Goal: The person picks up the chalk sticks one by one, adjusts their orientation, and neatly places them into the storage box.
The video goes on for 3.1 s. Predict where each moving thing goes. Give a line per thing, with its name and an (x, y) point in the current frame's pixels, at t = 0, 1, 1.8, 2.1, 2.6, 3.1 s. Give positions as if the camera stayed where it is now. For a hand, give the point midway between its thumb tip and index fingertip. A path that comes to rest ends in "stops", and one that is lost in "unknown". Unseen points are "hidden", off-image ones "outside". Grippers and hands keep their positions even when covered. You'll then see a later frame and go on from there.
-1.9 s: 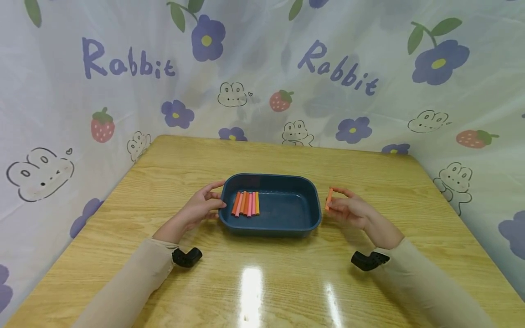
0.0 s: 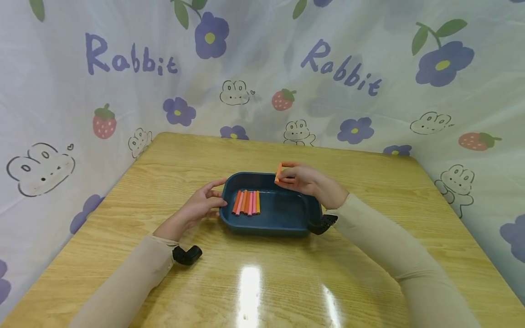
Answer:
orange chalk stick: (279, 172) (262, 193) (261, 201) stops
right hand: (272, 169) (253, 194) (254, 193) (255, 188) (269, 183) (288, 185)

